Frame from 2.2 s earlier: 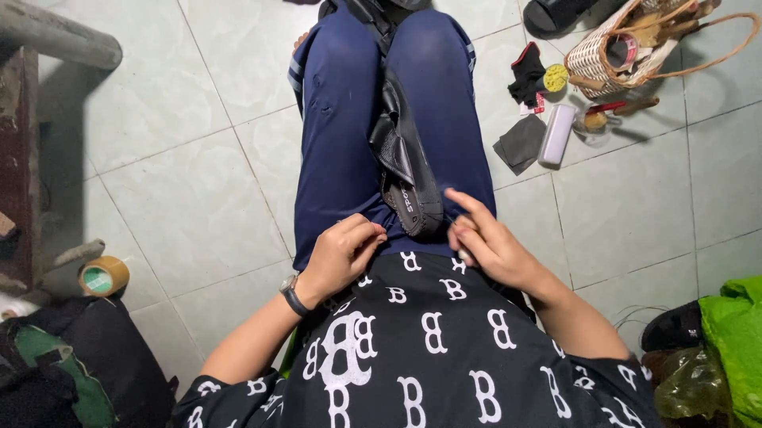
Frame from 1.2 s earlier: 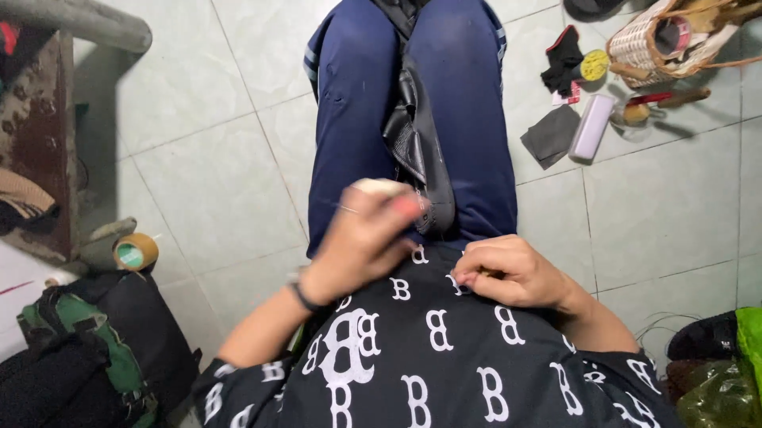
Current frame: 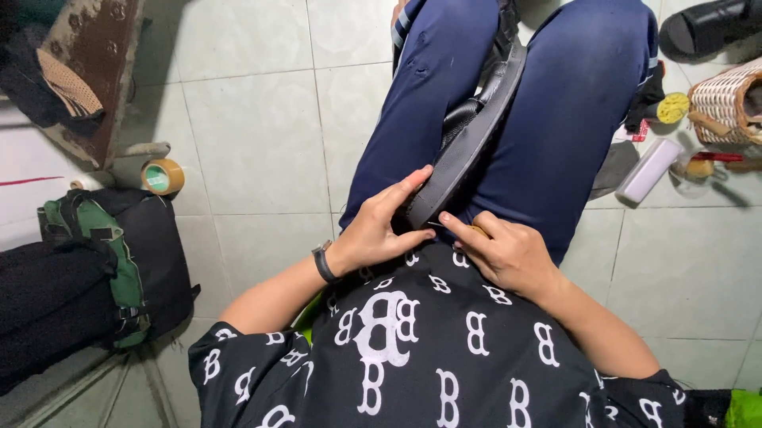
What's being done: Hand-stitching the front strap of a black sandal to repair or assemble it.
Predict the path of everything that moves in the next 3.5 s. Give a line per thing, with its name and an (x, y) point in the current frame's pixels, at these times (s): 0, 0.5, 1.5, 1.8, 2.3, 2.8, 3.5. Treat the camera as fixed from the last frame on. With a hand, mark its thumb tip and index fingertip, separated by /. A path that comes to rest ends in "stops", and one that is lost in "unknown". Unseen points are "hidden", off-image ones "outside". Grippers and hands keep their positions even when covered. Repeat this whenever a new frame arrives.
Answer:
wooden-handled stitching awl: (473, 232) (488, 236) (482, 238) (486, 236) (479, 235) (482, 236) (486, 236)
left hand: (436, 235)/(430, 169) (438, 241)/(440, 179) (443, 249)/(441, 183) (441, 243)/(436, 184) (427, 235)/(431, 197) (384, 264)/(388, 262) (429, 230)/(434, 196)
right hand: (463, 241)/(443, 215) (477, 244)/(457, 220) (470, 248)/(483, 210) (476, 247)/(491, 215) (471, 245)/(483, 216) (467, 242)/(481, 219) (474, 237)/(479, 215)

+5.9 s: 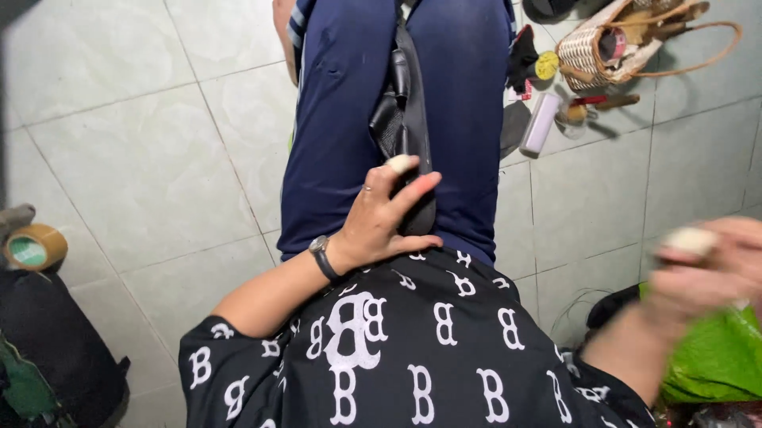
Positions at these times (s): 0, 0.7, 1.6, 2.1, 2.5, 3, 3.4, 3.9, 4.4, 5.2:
black leather sandal: (405, 125) (416, 126) (420, 124) (415, 119) (416, 119) (413, 119) (414, 115) (413, 110) (425, 110) (409, 122)
wooden-handled stitching awl: hidden (501, 244) (575, 126) (490, 213) (497, 229) (479, 220) (481, 215) (486, 211) (470, 225) (460, 227)
left hand: (441, 241)/(434, 177) (435, 227)/(414, 170) (439, 227)/(419, 164) (444, 226)/(428, 154) (448, 223)/(447, 153) (437, 222)/(419, 178) (440, 217)/(428, 170) (449, 219)/(442, 164) (437, 230)/(438, 186) outside
right hand: (696, 222)/(707, 240) (481, 237)/(471, 229) (570, 146)/(572, 122) (467, 198)/(467, 188) (480, 214)/(466, 208) (485, 213)/(462, 197) (481, 209)/(454, 194) (482, 206)/(458, 190) (452, 220)/(444, 205) (485, 129)/(481, 126)

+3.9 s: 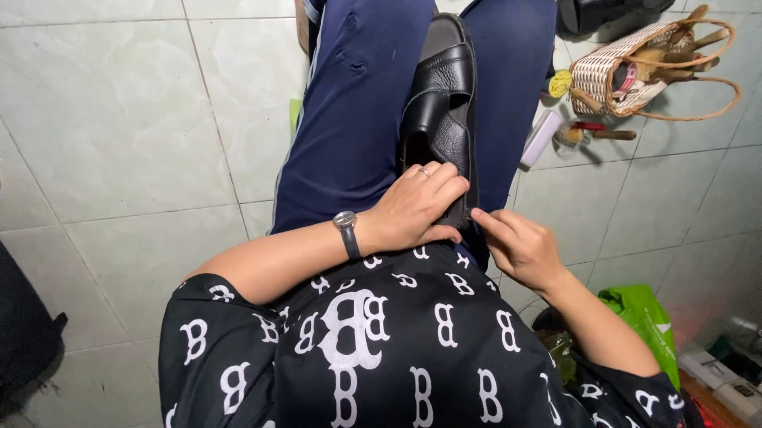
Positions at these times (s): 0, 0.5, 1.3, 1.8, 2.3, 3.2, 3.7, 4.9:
wooden-handled stitching awl: (488, 228) (470, 240) (455, 240) stops
length of black thread: hidden hidden outside outside outside (524, 10) (572, 231) (391, 187)
left hand: (465, 244)/(466, 186) (448, 250)/(458, 207) outside outside outside outside (590, 276)/(649, 254) (253, 181)/(245, 140)
right hand: (493, 229)/(474, 211) (460, 239)/(457, 225) (488, 135)/(484, 131) (478, 16)/(477, 4) outside (511, 85)/(509, 69) (635, 330)/(623, 304) (566, 260)/(569, 255)

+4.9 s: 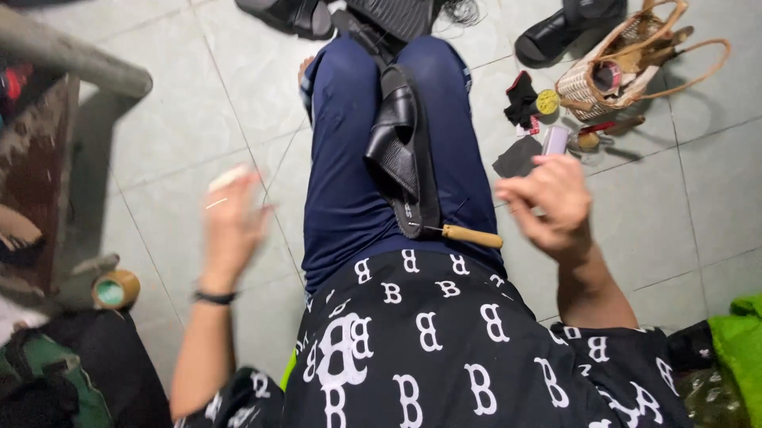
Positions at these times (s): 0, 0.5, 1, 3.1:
length of black thread: (369, 188) (272, 204) (271, 214) outside
left hand: (271, 204)/(258, 173) (398, 234)/(419, 229) (406, 232)/(402, 209) unknown
right hand: (499, 190)/(497, 183) (428, 207)/(423, 198) (433, 231)/(430, 218) outside

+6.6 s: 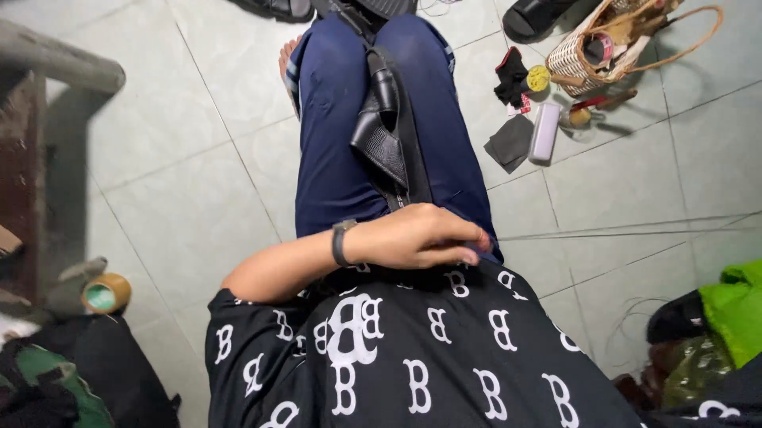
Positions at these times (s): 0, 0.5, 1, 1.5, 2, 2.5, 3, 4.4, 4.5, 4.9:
wooden-handled stitching awl: hidden (457, 216) (444, 211) (451, 207) (442, 218) (446, 222) (446, 217) hidden hidden (450, 202)
length of black thread: (595, 229) (239, 198) (210, 201) (215, 196) (216, 210) (218, 217) (220, 217) (453, 199) (267, 199) (270, 193)
left hand: (472, 252)/(492, 230) (231, 227)/(223, 224) (410, 215)/(404, 189) (417, 206)/(413, 183) (406, 213)/(401, 204) (404, 229)/(397, 229) (417, 217)/(417, 201) (223, 162)/(235, 157) (233, 169)/(243, 145) (391, 206)/(403, 222)

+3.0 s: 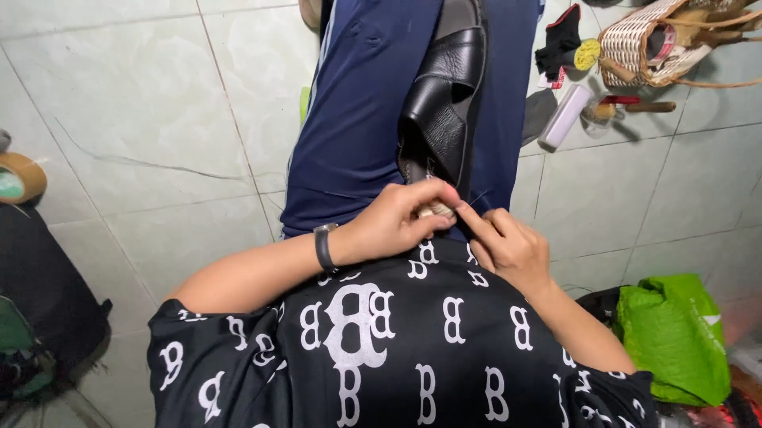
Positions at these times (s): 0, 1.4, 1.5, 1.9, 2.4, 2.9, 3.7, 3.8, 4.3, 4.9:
wooden-handled stitching awl: (480, 228) hidden hidden (493, 216) (518, 215) (491, 210) (477, 216) (477, 215) (504, 226) (496, 223)
length of black thread: (202, 174) (497, 213) (272, 161) (294, 179) (298, 163) (319, 117) (303, 115) (304, 106) outside outside
left hand: (452, 225)/(457, 207) (211, 89)/(229, 86) (227, 105)/(248, 77) (449, 232)/(453, 250) (422, 207)/(426, 202) (448, 220)/(447, 188) (451, 229)/(434, 225) (448, 235)/(447, 233) (462, 211)/(473, 197) (434, 236)/(452, 186)
right hand: (476, 231)/(462, 209) (554, 212)/(561, 210) (560, 207)/(569, 208) (485, 212)/(469, 190) (494, 240)/(486, 207) (495, 211)/(465, 199) (475, 216)/(460, 201) (474, 217)/(461, 200) (521, 236)/(492, 206) (479, 241)/(475, 240)

